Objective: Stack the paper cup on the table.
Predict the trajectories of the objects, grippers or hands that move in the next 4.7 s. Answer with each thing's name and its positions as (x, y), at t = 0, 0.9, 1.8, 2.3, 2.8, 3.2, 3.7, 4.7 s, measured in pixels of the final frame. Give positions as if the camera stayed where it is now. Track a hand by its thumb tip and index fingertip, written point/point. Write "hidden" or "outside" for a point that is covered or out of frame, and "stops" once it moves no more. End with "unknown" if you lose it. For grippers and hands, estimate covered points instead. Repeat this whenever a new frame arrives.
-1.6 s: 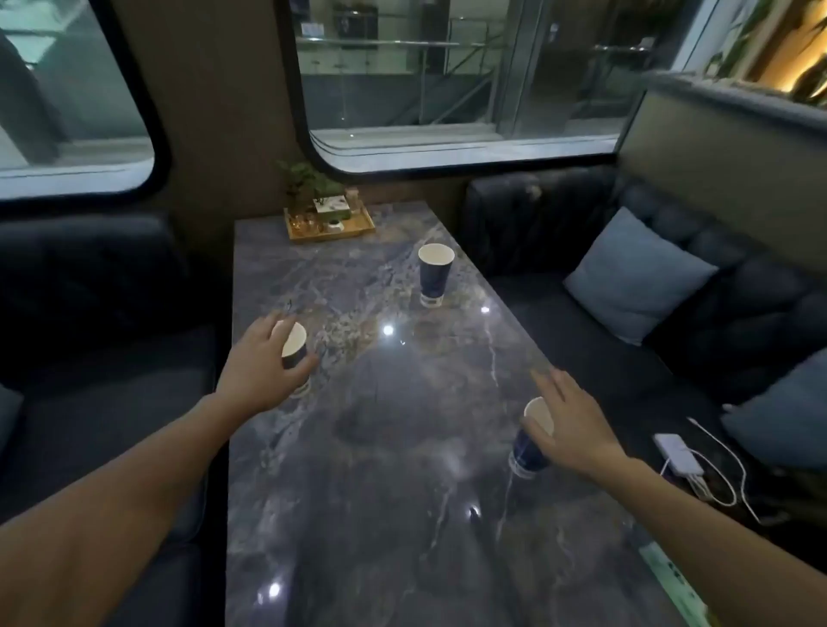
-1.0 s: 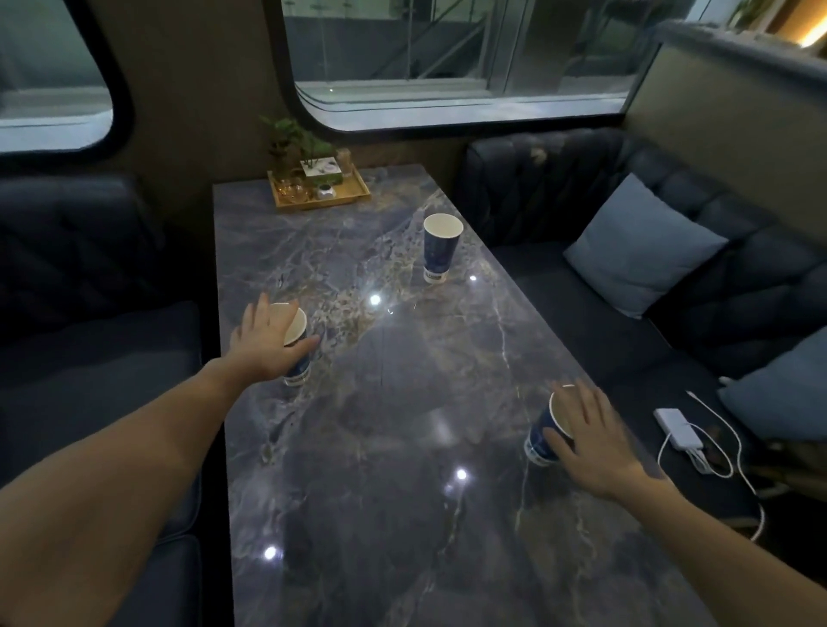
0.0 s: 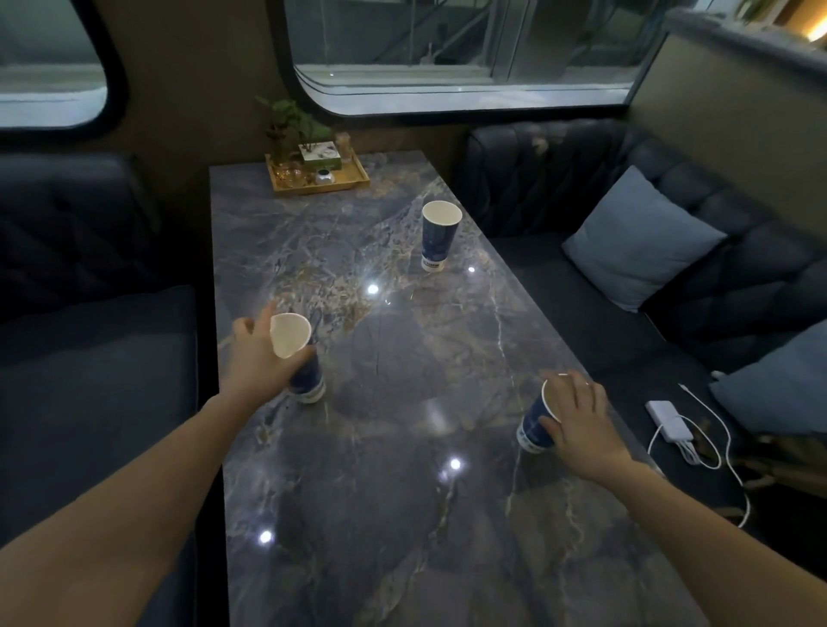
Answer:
blue paper cup: (300, 358) (319, 485) (339, 531) (356, 548) (355, 551) (348, 556) (368, 436) (339, 332)
blue paper cup: (539, 419) (491, 383) (424, 391) (402, 438) (388, 449) (377, 442) (403, 375) (364, 318)
left hand: (313, 348)/(274, 305) (330, 443)/(292, 401) (390, 488)/(359, 427) (432, 505)/(404, 447) (426, 498)/(411, 436) (430, 506)/(383, 425) (401, 482)/(370, 428) (356, 366)/(332, 335)
right hand: (546, 417)/(556, 376) (534, 362)/(547, 315) (472, 370)/(478, 314) (413, 415)/(403, 362) (370, 441)/(362, 401) (355, 466)/(360, 407) (383, 387)/(383, 354) (423, 241)/(424, 230)

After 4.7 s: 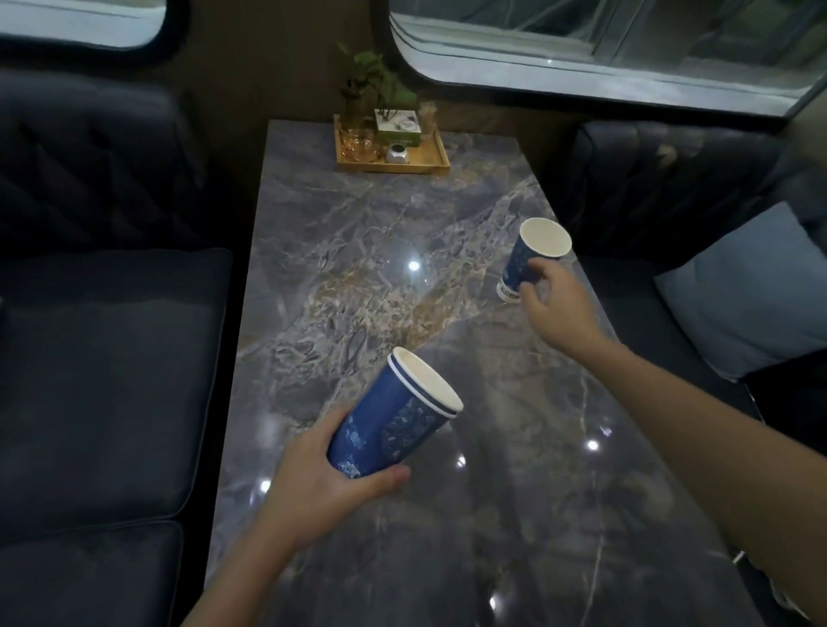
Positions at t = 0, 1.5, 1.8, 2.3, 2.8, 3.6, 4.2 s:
blue paper cup: (392, 420) (391, 518) outside outside outside outside outside
blue paper cup: (424, 381) (429, 461) (455, 577) outside outside outside outside
blue paper cup: (531, 259) (540, 364) (609, 499) outside outside outside outside
left hand: (407, 480)/(380, 409) (415, 596)/(382, 509) outside/(382, 624) outside outside outside outside
right hand: (523, 283)/(525, 265) (604, 371)/(596, 358) (724, 528)/(756, 549) outside outside outside outside

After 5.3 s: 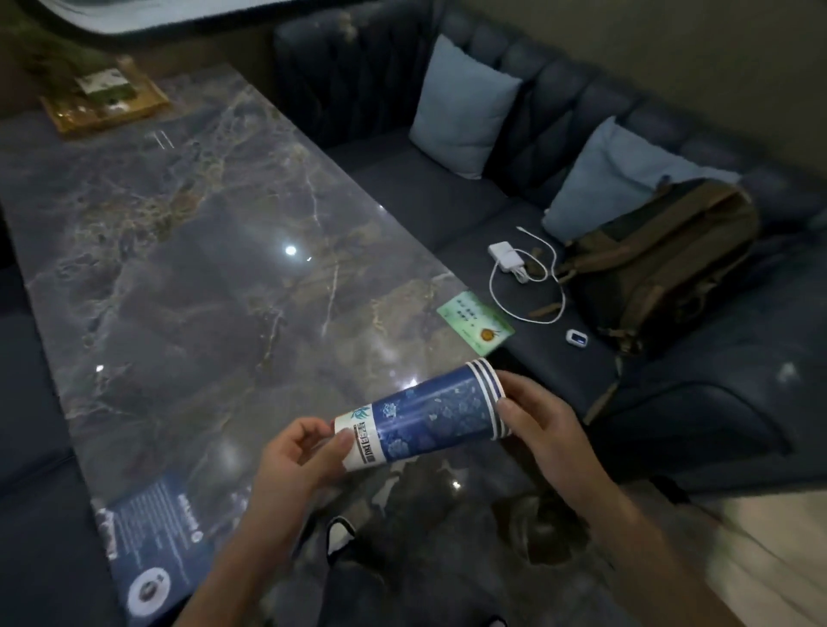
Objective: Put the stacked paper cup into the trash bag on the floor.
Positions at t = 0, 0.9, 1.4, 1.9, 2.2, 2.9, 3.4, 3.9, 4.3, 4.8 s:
blue paper cup: (416, 420) (655, 542) (632, 516) (636, 518) (615, 526) (565, 520) (553, 514) (535, 523) (540, 514) hidden
blue paper cup: (486, 399) (731, 551) (693, 517) (678, 506) (647, 513) (590, 510) (572, 510) (550, 520) hidden hidden
blue paper cup: (494, 397) (740, 551) (701, 518) (684, 505) (651, 511) (593, 509) (575, 509) (552, 519) hidden hidden
left hand: (346, 443)/(336, 444) (588, 533)/(595, 541) (569, 521)/(570, 519) (587, 546)/(594, 536) (587, 549)/(590, 540) (552, 533)/(541, 532) (540, 529)/(531, 526) (527, 530)/(523, 522) (520, 530)/(517, 535) (460, 531)/(466, 538)
right hand: (497, 400)/(485, 374) (746, 564)/(741, 550) (716, 527)/(701, 518) (700, 516)/(684, 511) (660, 529)/(649, 528) (601, 515)/(593, 513) (578, 514)/(576, 512) (558, 520)/(557, 521) (554, 526)/(557, 533) (505, 499)/(509, 503)

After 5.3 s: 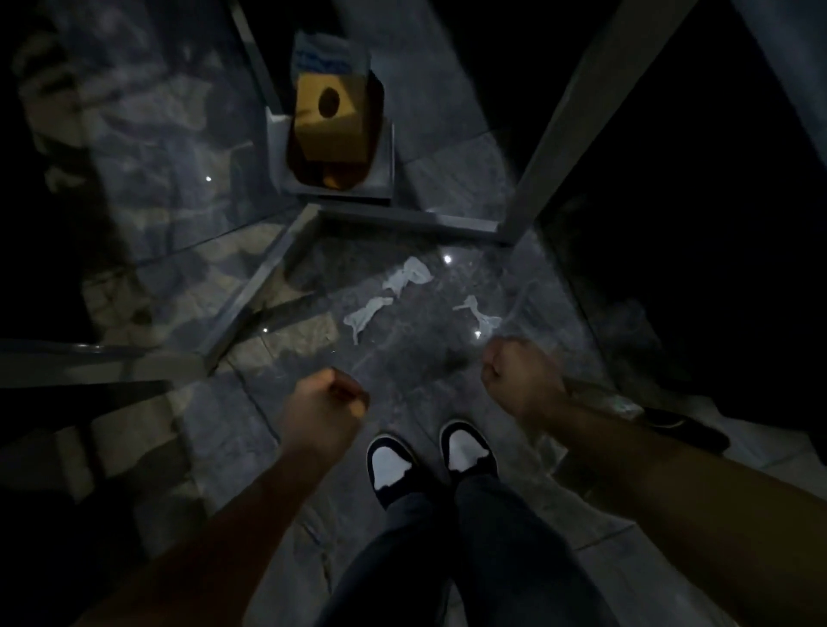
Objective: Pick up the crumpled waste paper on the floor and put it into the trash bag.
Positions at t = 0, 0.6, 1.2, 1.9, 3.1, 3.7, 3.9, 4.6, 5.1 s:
crumpled white tissue: (366, 315) (366, 315) (375, 307) (372, 318) (387, 330) (368, 324) (367, 322) (369, 320) (372, 317)
crumpled white tissue: (478, 314) (472, 310) (466, 306) (444, 310) (388, 320) (368, 319) (367, 318) (370, 317) (372, 313)
crumpled white tissue: (407, 274) (407, 274) (407, 274) (407, 274) (407, 274) (407, 274) (397, 279) (375, 281) (374, 306)
left hand: (362, 399)/(361, 397) (373, 304)/(369, 309) (380, 318)/(365, 303) (374, 314)/(386, 312) (378, 299)/(392, 307) (352, 295)/(367, 305) (351, 294)/(367, 302) (356, 295)/(375, 306) (364, 286)/(383, 298)
right hand: (488, 363)/(491, 370) (452, 296)/(454, 292) (463, 320)/(459, 300) (441, 296)/(434, 300) (391, 334)/(386, 326) (412, 306)/(399, 284) (399, 309)/(390, 285) (395, 312)/(382, 290) (391, 334)/(373, 322)

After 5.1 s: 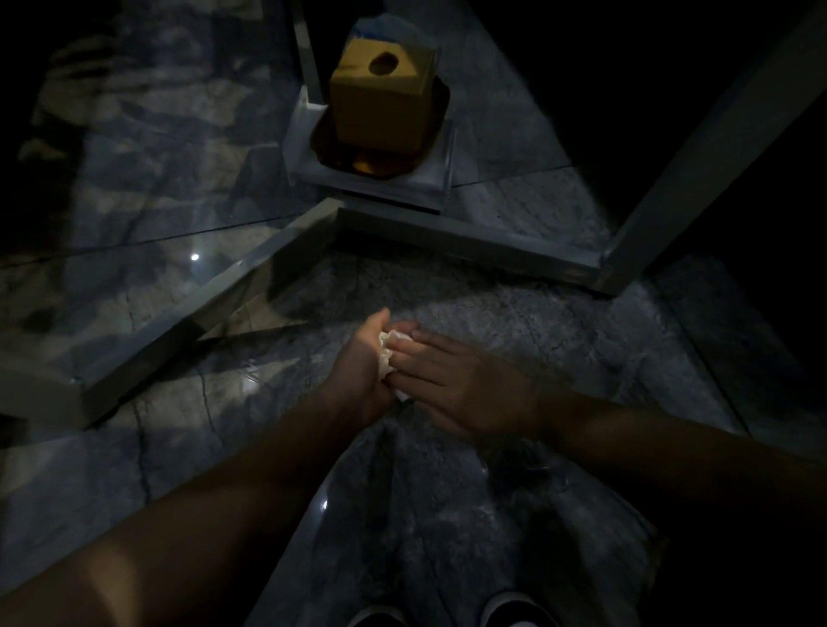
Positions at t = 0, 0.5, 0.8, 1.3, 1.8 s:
crumpled white tissue: (388, 362) (392, 363) (410, 410) outside outside
crumpled white tissue: (389, 356) (392, 360) (410, 410) outside outside
crumpled white tissue: (393, 346) (393, 359) (417, 409) hidden hidden
left hand: (383, 311)/(412, 331) (373, 314)/(396, 326) (418, 385)/(433, 385) outside unknown
right hand: (417, 394)/(388, 369) (432, 388)/(436, 363) (421, 422)/(434, 414) outside outside

